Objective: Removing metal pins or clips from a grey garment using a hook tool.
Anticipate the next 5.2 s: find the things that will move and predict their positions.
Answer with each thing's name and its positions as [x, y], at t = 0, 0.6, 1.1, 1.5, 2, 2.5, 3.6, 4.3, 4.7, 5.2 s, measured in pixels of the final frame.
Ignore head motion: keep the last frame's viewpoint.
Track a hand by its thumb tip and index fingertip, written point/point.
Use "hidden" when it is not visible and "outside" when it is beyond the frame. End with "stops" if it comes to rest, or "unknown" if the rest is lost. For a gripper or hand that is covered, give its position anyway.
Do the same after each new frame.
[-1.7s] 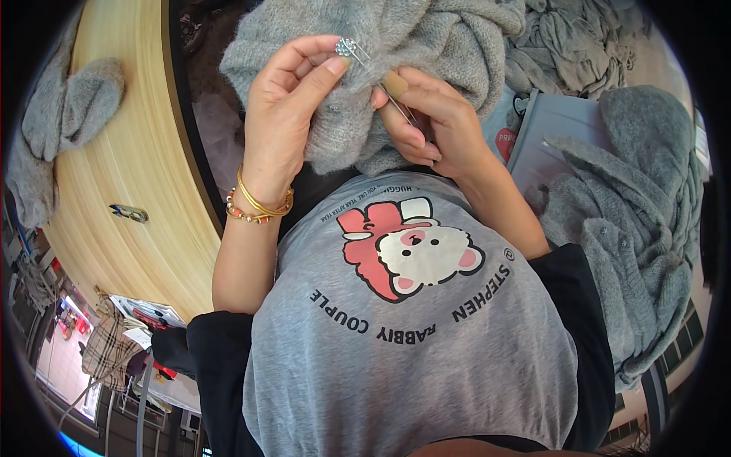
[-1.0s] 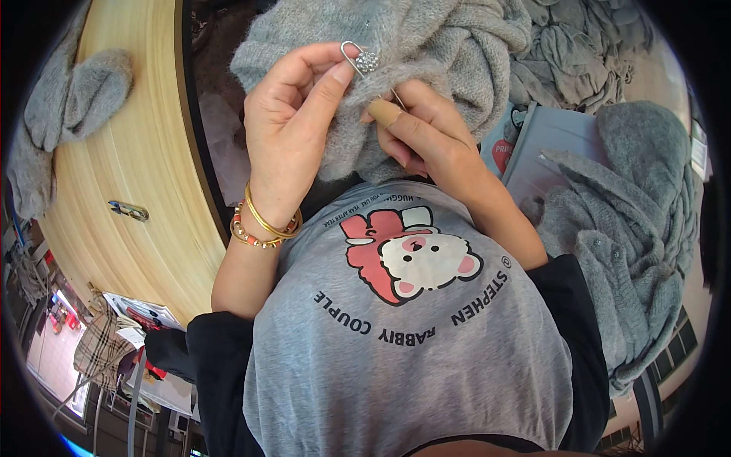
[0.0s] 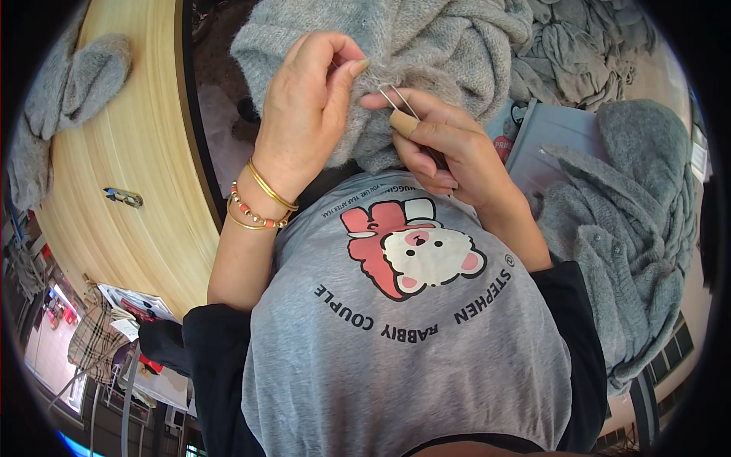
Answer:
fuzzy grey knit cardigan: [386, 59] [390, 60] [392, 56] [389, 60] [393, 58] [398, 57] [387, 66] [386, 68] [393, 61] [410, 62]
wire loop hook tool with black handle: [411, 123] [417, 122] [409, 120] [404, 119] [402, 118] [400, 125] [421, 103] [434, 110] [428, 111] [427, 123]
left hand: [356, 67]/[350, 58] [372, 98]/[361, 82] [364, 84]/[351, 70] [358, 74]/[345, 61] [361, 73]/[353, 57] [365, 90]/[375, 74] [365, 84]/[359, 52] [344, 76]/[357, 64] [353, 66]/[358, 50] [384, 76]/[393, 61]
right hand: [409, 123]/[368, 104] [410, 120]/[382, 108] [411, 128]/[375, 95] [409, 127]/[366, 93] [405, 121]/[367, 93] [395, 116]/[359, 115] [417, 107]/[405, 76] [434, 105]/[396, 101] [425, 119]/[410, 88] [420, 124]/[395, 95]

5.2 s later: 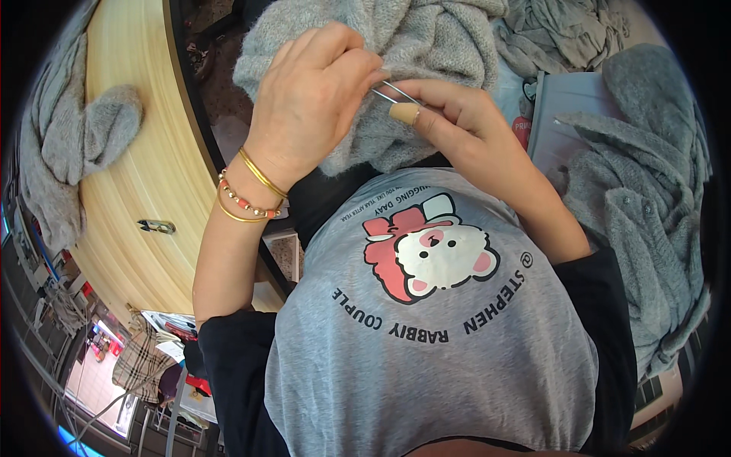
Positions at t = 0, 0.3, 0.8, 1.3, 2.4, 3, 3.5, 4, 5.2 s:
fuzzy grey knit cardigan: [388, 57] [384, 57] [376, 61] [372, 59] [353, 73] [394, 63] [385, 65] [372, 85] [373, 71]
wire loop hook tool with black handle: [420, 111] [407, 109] [410, 92] [422, 95] [423, 106] [424, 112] [414, 108] [427, 94] [438, 120]
left hand: [368, 76]/[372, 60] [366, 64]/[364, 47] [352, 41]/[346, 48] [340, 78]/[339, 61] [291, 124]/[303, 116] [383, 82]/[389, 66] [367, 53]/[369, 49] [352, 42]/[350, 45] [351, 101]/[340, 93]
right hand: [413, 113]/[385, 92] [402, 101]/[362, 96] [404, 93]/[380, 73] [416, 88]/[383, 88] [420, 107]/[390, 87] [418, 109]/[387, 101] [402, 111]/[376, 91] [432, 86]/[391, 97] [446, 112]/[394, 118]

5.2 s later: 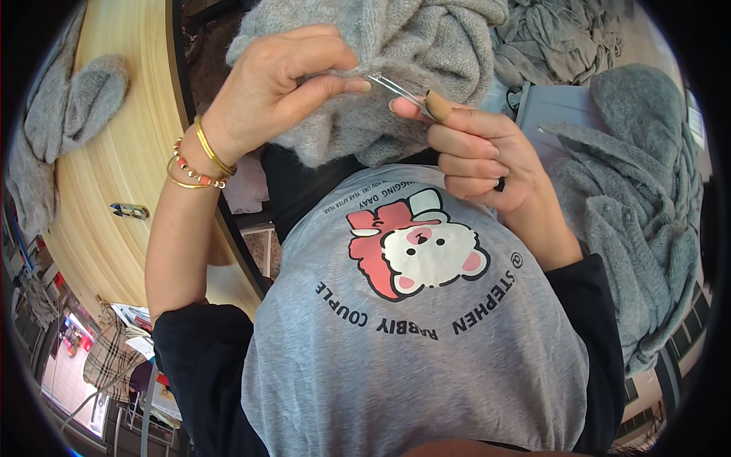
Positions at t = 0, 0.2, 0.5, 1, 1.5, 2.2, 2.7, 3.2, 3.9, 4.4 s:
fuzzy grey knit cardigan: [375, 59] [371, 59] [375, 55] [374, 42] [370, 48] [382, 50] [376, 55] [388, 40] [383, 51] [376, 78]
wire loop hook tool with black handle: [434, 114] [428, 121] [428, 117] [414, 108] [418, 109] [408, 114] [408, 106] [412, 112] [413, 102] [430, 85]
left hand: [348, 87]/[338, 78] [343, 82]/[336, 73] [346, 80]/[346, 78] [355, 54]/[352, 40] [353, 56]/[349, 55] [353, 63]/[345, 62] [349, 41]/[345, 33] [381, 53]/[373, 43] [373, 22]/[363, 44] [376, 38]/[368, 52]
right hand: [442, 108]/[390, 109] [437, 115]/[384, 110] [422, 113]/[396, 97] [414, 93]/[377, 98] [417, 98]/[377, 101] [404, 99]/[366, 102] [407, 94]/[372, 96] [405, 105]/[378, 103] [414, 97]/[370, 95] [420, 92]/[403, 71]

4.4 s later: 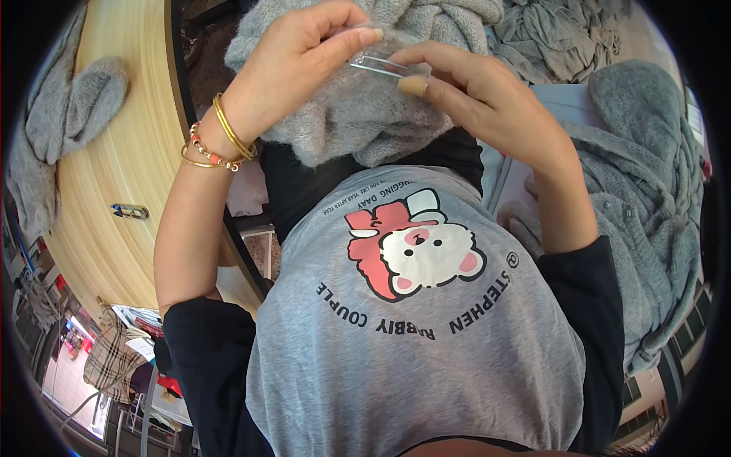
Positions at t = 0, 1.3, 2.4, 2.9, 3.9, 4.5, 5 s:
fuzzy grey knit cardigan: [371, 78] [375, 87] [362, 76] [359, 85] [382, 63] [378, 65] [366, 83]
wire loop hook tool with black handle: [425, 83] [438, 85] [413, 59] [416, 79] [392, 117] [398, 110] [413, 105]
left hand: [371, 37]/[363, 52] [376, 69]/[377, 33] [338, 53]/[334, 30] [336, 62]/[340, 52] [365, 69]/[366, 58] [356, 41]/[363, 44] [354, 69]/[350, 63]
right hand: [415, 90]/[399, 70] [412, 81]/[393, 85] [404, 64]/[386, 43] [402, 85]/[396, 55] [375, 101]/[353, 114] [385, 88]/[360, 102] [399, 84]/[370, 97]

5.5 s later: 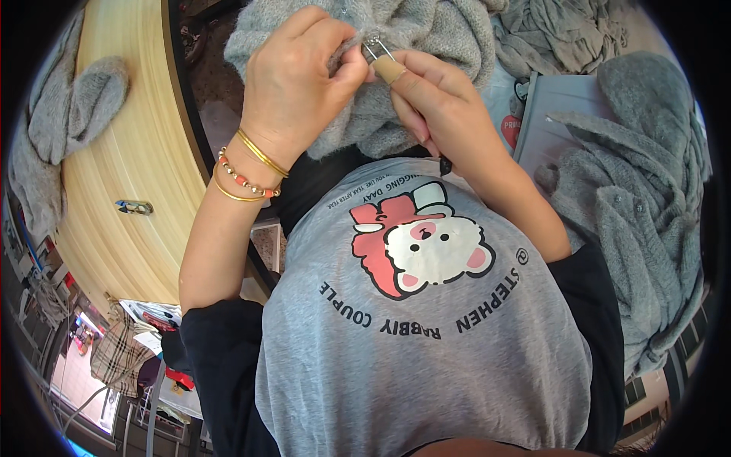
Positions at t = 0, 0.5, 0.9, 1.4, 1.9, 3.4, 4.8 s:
fuzzy grey knit cardigan: [379, 40] [373, 67] [378, 61] [372, 59] [366, 63] [354, 60] [367, 60]
wire loop hook tool with black handle: [407, 91] [446, 70] [450, 68] [450, 78] [421, 93] [409, 81] [437, 62]
left hand: [354, 45]/[351, 40] [362, 34]/[350, 38] [384, 26]/[385, 29] [358, 49]/[350, 39] [338, 52]/[340, 46] [356, 18]/[353, 30] [351, 29]/[340, 23]
right hand: [386, 63]/[367, 81] [436, 47]/[399, 60] [437, 44]/[394, 54] [433, 54]/[382, 60] [407, 71]/[375, 99] [393, 61]/[367, 77] [423, 44]/[380, 53]

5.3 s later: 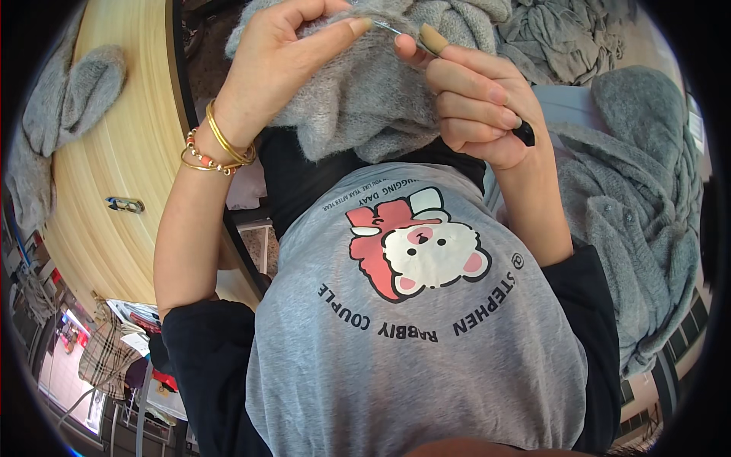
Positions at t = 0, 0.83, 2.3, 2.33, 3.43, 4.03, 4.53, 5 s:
fuzzy grey knit cardigan: [371, 63] [372, 67] [393, 43] [392, 44] [382, 59] [384, 42] [371, 49] [375, 41]
wire loop hook tool with black handle: [450, 67] [449, 72] [433, 105] [432, 105] [445, 100] [431, 108] [443, 98] [421, 102]
left hand: [363, 33]/[364, 36] [362, 45]/[352, 41] [369, 53]/[366, 41] [372, 53]/[367, 42] [361, 48]/[353, 42] [363, 57]/[355, 45] [350, 53]/[346, 47] [356, 61]/[364, 51]
right hand: [443, 47]/[394, 47] [443, 59]/[391, 53] [415, 73]/[383, 95] [414, 72]/[382, 94] [438, 81]/[393, 92] [411, 79]/[382, 96] [437, 79]/[398, 92] [407, 76]/[383, 103]

